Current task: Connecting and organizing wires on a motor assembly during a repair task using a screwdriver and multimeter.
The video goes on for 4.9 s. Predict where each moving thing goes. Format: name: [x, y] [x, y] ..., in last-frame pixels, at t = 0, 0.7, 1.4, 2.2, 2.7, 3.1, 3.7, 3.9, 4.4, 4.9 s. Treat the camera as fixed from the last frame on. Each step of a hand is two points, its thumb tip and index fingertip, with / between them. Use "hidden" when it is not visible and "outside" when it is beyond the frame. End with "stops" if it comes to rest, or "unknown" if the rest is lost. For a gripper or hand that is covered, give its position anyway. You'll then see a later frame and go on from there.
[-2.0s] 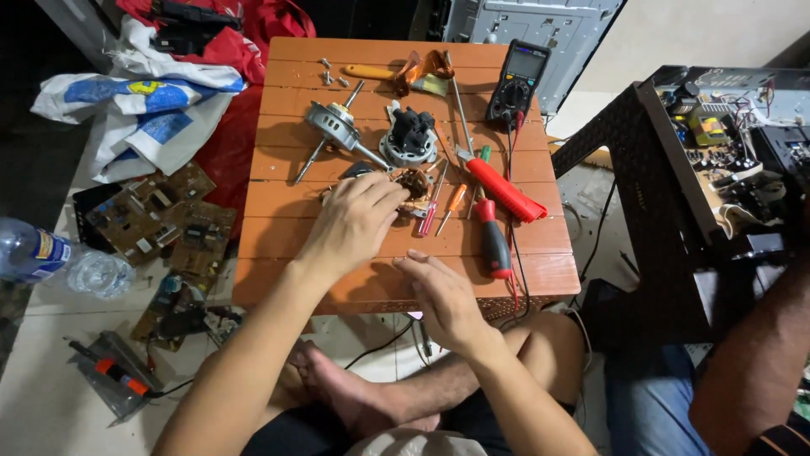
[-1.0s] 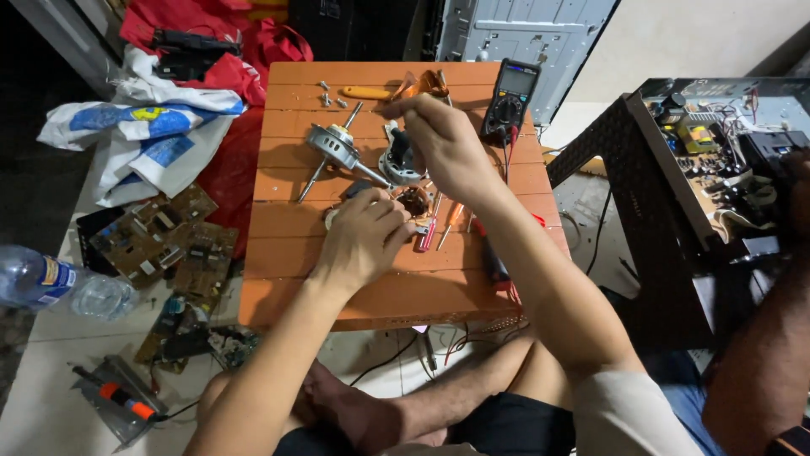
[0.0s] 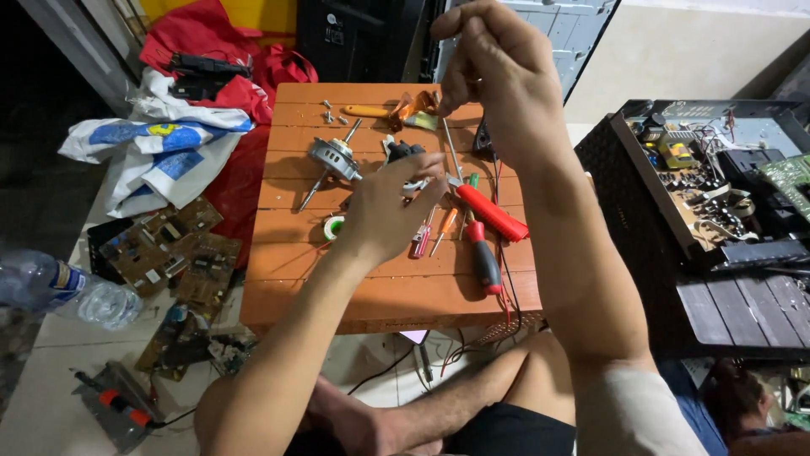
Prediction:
thin strand of wire: [440, 95] [444, 92] [493, 69] [437, 100] [425, 117] [417, 144] [386, 176] stops
left hand: [435, 187]/[437, 158] [429, 130]/[441, 135] [432, 98]/[441, 108] [419, 98]/[427, 109] [416, 100]/[418, 114] [409, 126]/[409, 100] [374, 146]/[376, 133] [372, 149]/[377, 136] [375, 151]/[381, 140] [377, 154]/[383, 143]
right hand: [475, 22]/[442, 30] [533, 16]/[502, 29] [564, 48]/[567, 22] [456, 111]/[445, 101] [435, 146]/[431, 139] [425, 163]/[413, 148] [404, 205]/[396, 200] [398, 214]/[397, 203] [399, 212]/[400, 201] [400, 216]/[400, 208]

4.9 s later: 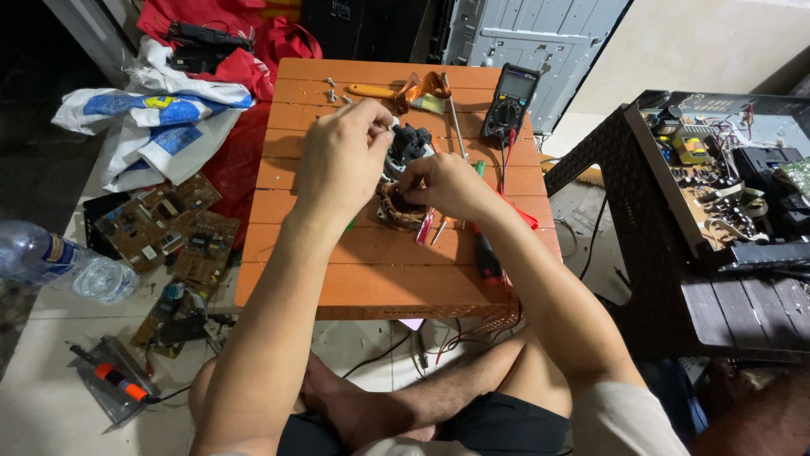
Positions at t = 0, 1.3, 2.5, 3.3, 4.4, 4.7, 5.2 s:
left hand: [383, 134]/[390, 122] [385, 136]/[389, 124] [382, 138]/[386, 127] [383, 151]/[384, 137] [381, 224]/[382, 212] stops

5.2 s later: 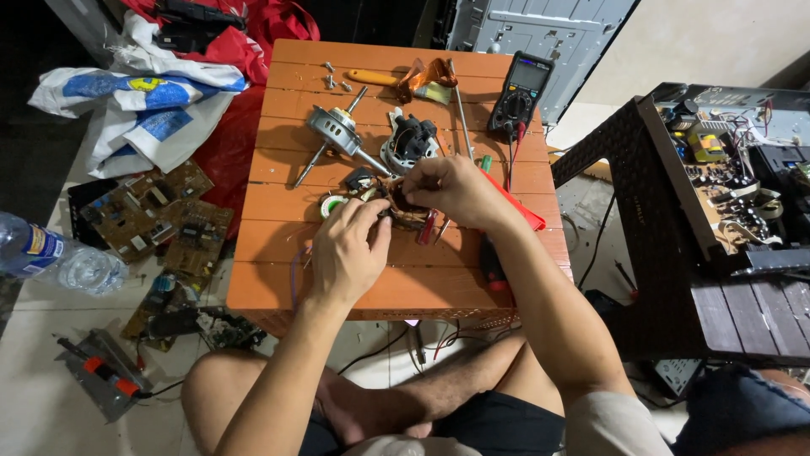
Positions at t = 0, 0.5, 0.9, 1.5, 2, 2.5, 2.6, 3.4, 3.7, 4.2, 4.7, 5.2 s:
copper-wound motor stator with lead wires: [406, 205] [406, 205] [404, 202] [405, 200] [407, 200] [409, 201] [408, 201] [418, 198] stops
left hand: [385, 218]/[387, 207] [385, 218]/[388, 207] [392, 228]/[388, 223] [412, 229]/[405, 239] [412, 232]/[404, 237] [409, 233]/[406, 240] [409, 235]/[406, 244] [471, 398]/[471, 398] [492, 451]/[486, 454] [394, 224]/[410, 213] [413, 212]/[414, 207] [417, 216]/[419, 205]
right hand: [408, 205]/[405, 193] [411, 208]/[409, 198] [411, 205]/[413, 202] [414, 203]/[414, 200] [412, 202]/[414, 199] [412, 205]/[415, 205] [412, 202]/[414, 204] [445, 247]/[444, 245] [428, 254]/[418, 235] [430, 263]/[415, 253] [425, 265]/[407, 262] [444, 264]/[423, 264]

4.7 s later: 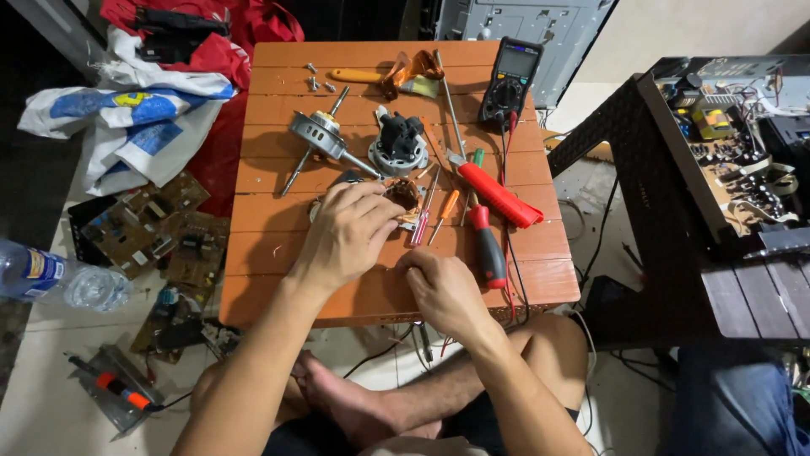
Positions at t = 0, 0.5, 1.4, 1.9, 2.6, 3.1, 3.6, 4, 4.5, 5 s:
copper-wound motor stator with lead wires: [400, 198] [403, 201] [398, 205] [397, 203] [397, 209] [396, 213] [397, 216] [399, 223] stops
thin strand of wire: hidden hidden [423, 192] [416, 173] [421, 153] [416, 154] [406, 169] [402, 176] [400, 181] [395, 186]
left hand: [399, 219]/[399, 214] [403, 223]/[404, 212] [414, 226]/[404, 217] [412, 221]/[401, 216] [401, 225]/[395, 203] [415, 230]/[400, 223] [417, 228]/[402, 221] [404, 209]/[395, 192] [398, 200]/[393, 199] [388, 201]/[387, 204]
right hand: [413, 272]/[396, 270] [432, 271]/[411, 272] [446, 174]/[436, 188] [439, 147]/[430, 160] [451, 127]/[434, 83] [451, 134]/[438, 94] [431, 151]/[409, 123] [416, 159]/[400, 138] [414, 163]/[400, 146] [419, 154]/[409, 145]

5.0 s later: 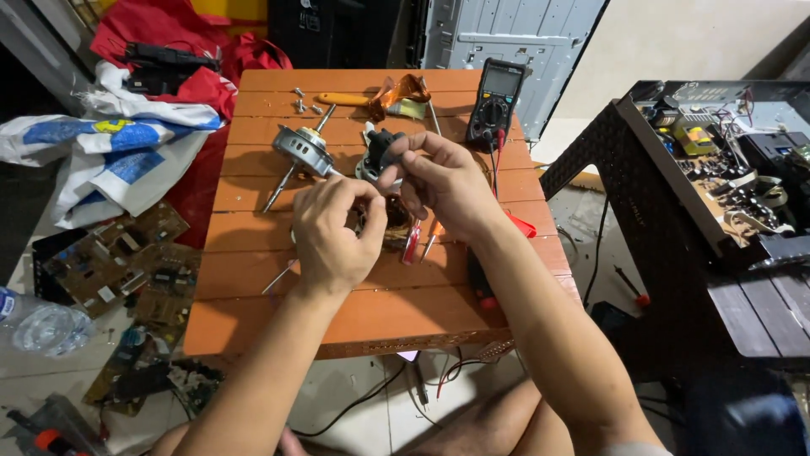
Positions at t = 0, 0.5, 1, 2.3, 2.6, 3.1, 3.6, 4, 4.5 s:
left hand: [380, 199]/[378, 201] [383, 195]/[380, 198] [375, 188]/[373, 200] [386, 236]/[384, 221] [385, 237]/[381, 219] [385, 236]/[381, 218] [381, 239]/[381, 223] stops
right hand: [410, 152]/[400, 145] [396, 162]/[384, 158] [390, 180]/[382, 174] [401, 177]/[404, 181] [403, 182]/[406, 186] [400, 196]/[404, 198] [395, 201]/[400, 203] [391, 206]/[396, 203] [391, 207]/[396, 205]

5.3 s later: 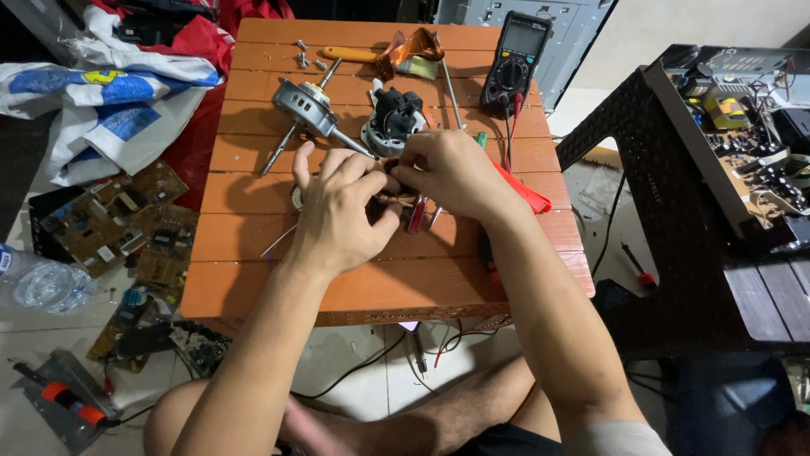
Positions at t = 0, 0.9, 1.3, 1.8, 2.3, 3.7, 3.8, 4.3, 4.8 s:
thin strand of wire: hidden [405, 182] [400, 161] [387, 154] [389, 154] [396, 153] stops
left hand: [392, 207]/[388, 195] [392, 207]/[392, 193] [397, 182]/[390, 175] [378, 163]/[375, 172] [375, 155]/[370, 159] [385, 166]/[383, 167] [385, 168]/[383, 170] [395, 163]/[393, 150] [388, 166]/[388, 162]
right hand: [398, 177]/[411, 173] [412, 183]/[418, 179] [412, 154]/[424, 158] [404, 158]/[403, 145] [405, 150]/[413, 149] [408, 146]/[411, 142] [413, 141]/[414, 138] [410, 144]/[413, 143] [407, 146]/[409, 144]

